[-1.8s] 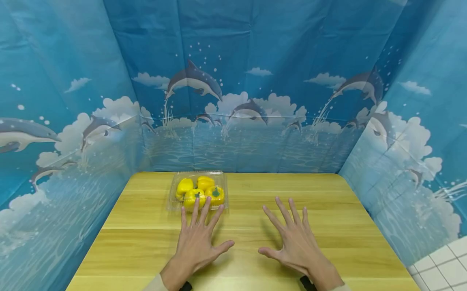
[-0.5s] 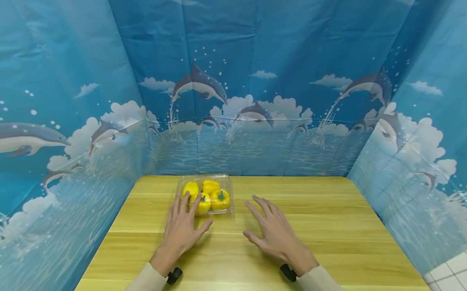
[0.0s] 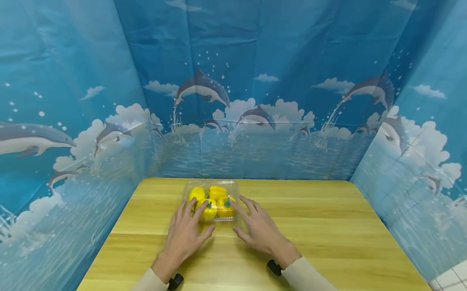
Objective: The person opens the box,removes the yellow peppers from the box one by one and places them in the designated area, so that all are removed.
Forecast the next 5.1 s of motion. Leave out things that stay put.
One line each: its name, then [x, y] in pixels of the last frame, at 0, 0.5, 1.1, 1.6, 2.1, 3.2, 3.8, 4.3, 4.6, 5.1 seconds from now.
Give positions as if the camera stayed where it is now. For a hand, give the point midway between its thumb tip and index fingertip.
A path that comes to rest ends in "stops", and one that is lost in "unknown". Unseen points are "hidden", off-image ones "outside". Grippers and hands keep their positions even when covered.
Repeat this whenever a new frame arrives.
clear plastic clamshell box: [210, 201] [220, 206] [230, 210] [238, 213] [242, 215] [249, 221] [249, 221] [252, 222] [253, 222] [256, 224]
yellow bell pepper: [226, 206] [236, 212] [247, 216] [254, 219] [259, 222] [269, 228] [268, 229] [273, 227] stops
left hand: [218, 213] [226, 218] [233, 222] [229, 221] [228, 223] [229, 228] [228, 230] [230, 234] stops
right hand: [239, 214] [246, 222] [257, 226] [266, 227] [270, 230] [280, 234] [268, 230] [244, 234] [235, 240] [232, 248]

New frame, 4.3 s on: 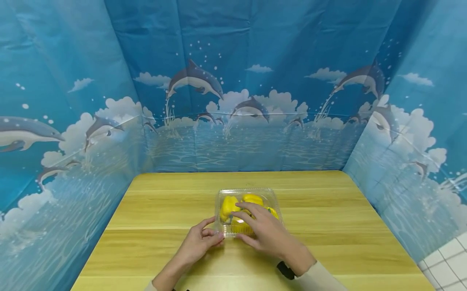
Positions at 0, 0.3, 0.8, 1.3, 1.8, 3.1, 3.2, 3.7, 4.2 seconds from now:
clear plastic clamshell box: [248, 213] [249, 214] [252, 215] [255, 215] stops
right hand: [241, 225] [232, 232] [229, 239] [231, 237] [231, 235] [232, 232] [232, 233] [237, 235] [250, 231]

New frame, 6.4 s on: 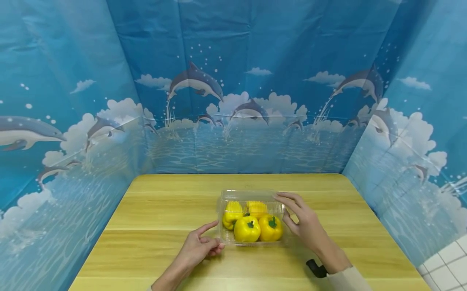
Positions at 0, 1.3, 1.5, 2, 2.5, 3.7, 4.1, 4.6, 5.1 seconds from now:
left hand: [226, 232] [226, 231] [227, 231] [228, 231] [228, 231] [235, 227] [236, 224] stops
right hand: [286, 204] [287, 183] [287, 183] [284, 189] [282, 193] [283, 196] [283, 197] [278, 204] [273, 218]

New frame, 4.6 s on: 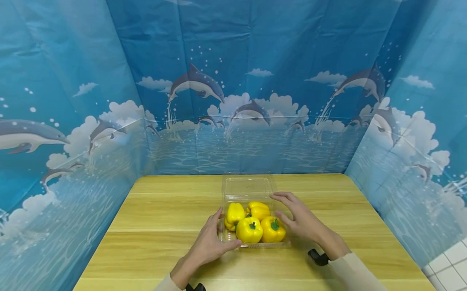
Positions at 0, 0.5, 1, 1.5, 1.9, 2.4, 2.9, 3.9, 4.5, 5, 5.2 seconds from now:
yellow bell pepper: [273, 230] [273, 230] [273, 230] [273, 230] [273, 229] [273, 229] [273, 229] [273, 227] [274, 221] [275, 214] [276, 212]
right hand: [280, 204] [274, 218] [274, 225] [274, 227] [274, 227] [274, 228] [273, 228] [275, 225] [277, 218] [279, 212] [280, 210]

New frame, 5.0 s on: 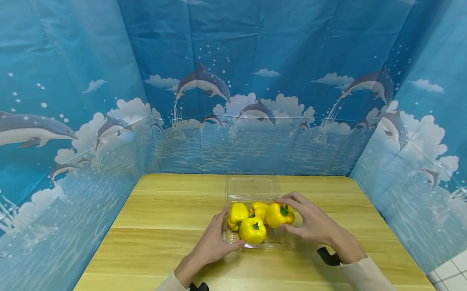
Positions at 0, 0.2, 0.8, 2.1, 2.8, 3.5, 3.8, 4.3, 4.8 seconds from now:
yellow bell pepper: [279, 215] [280, 213] [283, 208] [293, 203] [297, 203] [302, 205] [302, 206] [303, 211] [303, 212]
right hand: [283, 213] [284, 211] [288, 205] [297, 201] [301, 201] [305, 202] [305, 204] [306, 208] [305, 209]

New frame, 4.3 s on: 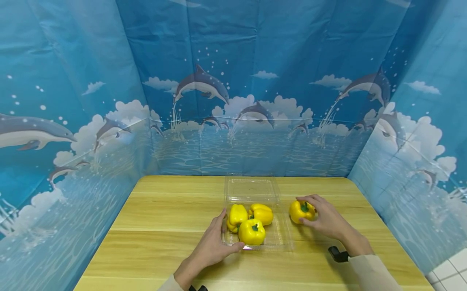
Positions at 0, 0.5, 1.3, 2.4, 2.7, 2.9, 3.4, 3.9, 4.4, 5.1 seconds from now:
right hand: [304, 209] [304, 209] [302, 209] [301, 207] [301, 206] [301, 206] [297, 206] [290, 209] [282, 214] [271, 223]

